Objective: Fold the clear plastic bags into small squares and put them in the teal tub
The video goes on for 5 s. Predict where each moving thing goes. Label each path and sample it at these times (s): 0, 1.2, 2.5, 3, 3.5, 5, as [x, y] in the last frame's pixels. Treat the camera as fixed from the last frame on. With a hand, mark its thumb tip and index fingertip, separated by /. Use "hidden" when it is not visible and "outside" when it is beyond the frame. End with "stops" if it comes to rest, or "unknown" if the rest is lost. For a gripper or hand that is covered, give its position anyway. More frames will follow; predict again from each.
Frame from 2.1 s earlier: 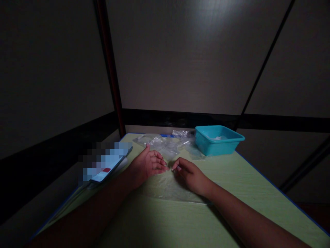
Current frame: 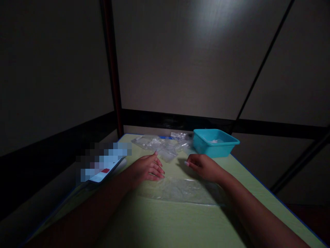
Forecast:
clear plastic bag: [178, 191] [174, 184] [184, 186] [184, 185] [185, 185] [181, 183]
left hand: [160, 151]/[161, 166] [161, 166]/[158, 170] [179, 208]/[179, 181] [178, 211]/[180, 183] [178, 206]/[181, 178] [169, 171]/[169, 160]
right hand: [187, 163]/[191, 168] [186, 174]/[192, 180] [202, 187]/[204, 177] [203, 192]/[205, 180] [203, 184]/[208, 183] [205, 182]/[206, 180]

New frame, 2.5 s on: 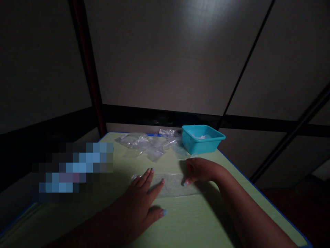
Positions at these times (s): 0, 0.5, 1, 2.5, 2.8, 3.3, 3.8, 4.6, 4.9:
clear plastic bag: [170, 185] [170, 185] [171, 184] [168, 183] [169, 183] [168, 184] [169, 183] [171, 180] [171, 178]
left hand: [163, 212]/[164, 181] [162, 215]/[165, 184] [161, 210]/[166, 178] [154, 172]/[155, 159] [159, 197]/[163, 173] [160, 214]/[166, 178] [161, 227]/[169, 184] stops
right hand: [188, 186]/[191, 175] [190, 190]/[192, 178] [190, 182]/[194, 180] [192, 180]/[193, 177] [192, 180]/[193, 177] [192, 177]/[194, 176] [193, 173]/[194, 174] [193, 170]/[196, 171] [190, 163]/[194, 164]

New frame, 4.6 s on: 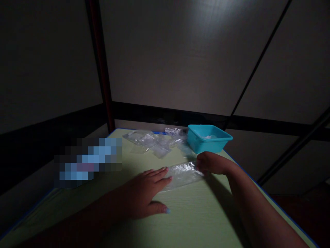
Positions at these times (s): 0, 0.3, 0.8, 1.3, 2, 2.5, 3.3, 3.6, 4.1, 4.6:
clear plastic bag: [176, 177] [177, 175] [180, 169] [178, 169] [171, 171] [160, 178] [155, 183] [152, 183] [148, 186] [148, 188]
left hand: [167, 214]/[175, 179] [167, 216]/[175, 180] [168, 212]/[176, 181] [169, 213]/[178, 183] [171, 210]/[180, 184] [152, 151]/[160, 159] [152, 150]/[158, 159] [150, 148]/[157, 157] [148, 147]/[151, 154] [149, 157]/[152, 158]
right hand: [199, 168]/[202, 170] [195, 161]/[200, 163] [191, 152]/[195, 155] [184, 148]/[186, 154] [176, 155]/[178, 160] [172, 158]/[175, 163] [164, 176]/[161, 163] [161, 186]/[159, 160] [156, 199]/[150, 170] [157, 191]/[154, 163]

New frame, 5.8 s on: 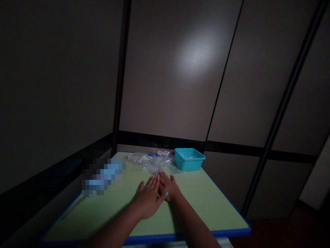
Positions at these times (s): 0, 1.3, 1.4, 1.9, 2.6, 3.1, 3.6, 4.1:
clear plastic bag: [160, 192] [154, 187] [154, 187] [154, 186] [158, 186] [158, 188] [156, 183] [154, 181]
left hand: [165, 193]/[160, 178] [151, 187]/[150, 177] [150, 188]/[150, 181] [149, 189]/[146, 180] [151, 192]/[155, 186] [152, 192]/[155, 185] [149, 190]/[154, 183] [148, 185]/[153, 183]
right hand: [158, 183]/[156, 173] [163, 184]/[159, 177] [161, 188]/[157, 181] [162, 187]/[162, 178] [181, 169]/[176, 169] [172, 171]/[167, 172] [170, 173]/[165, 174] [161, 186]/[162, 177]

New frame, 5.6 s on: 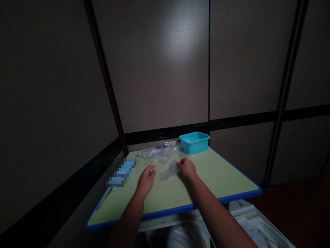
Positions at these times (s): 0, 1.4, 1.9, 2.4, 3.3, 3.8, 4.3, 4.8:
left hand: [155, 170]/[157, 167] [161, 178]/[165, 173] [161, 179]/[167, 175] [161, 178]/[166, 174] [159, 179]/[166, 177] [158, 178]/[165, 176] [161, 178]/[164, 174] [158, 179]/[167, 174]
right hand: [178, 162]/[180, 166] [168, 167]/[171, 178] [168, 167]/[168, 176] [168, 166]/[169, 175] [174, 164]/[172, 164] [174, 170]/[169, 163] [171, 174]/[169, 165] [168, 178]/[166, 167]

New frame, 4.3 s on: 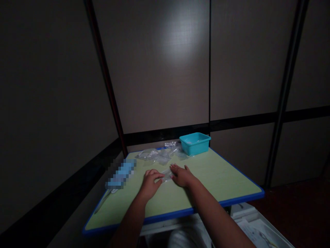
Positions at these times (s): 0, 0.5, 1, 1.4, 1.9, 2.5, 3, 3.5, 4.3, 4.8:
left hand: [162, 180]/[165, 176] [158, 181]/[168, 176] [160, 179]/[166, 175] [161, 179]/[166, 176] [162, 179]/[167, 175] [163, 178]/[165, 178] [162, 178]/[164, 180] [162, 178]/[163, 181] [163, 177]/[162, 186] [163, 176]/[166, 174]
right hand: [172, 176]/[169, 166] [168, 180]/[167, 169] [170, 178]/[170, 175] [171, 177]/[169, 176] [171, 175]/[170, 176] [173, 174]/[170, 174] [172, 175]/[169, 173] [172, 175]/[165, 169] [172, 185]/[172, 170] [167, 187]/[166, 172]

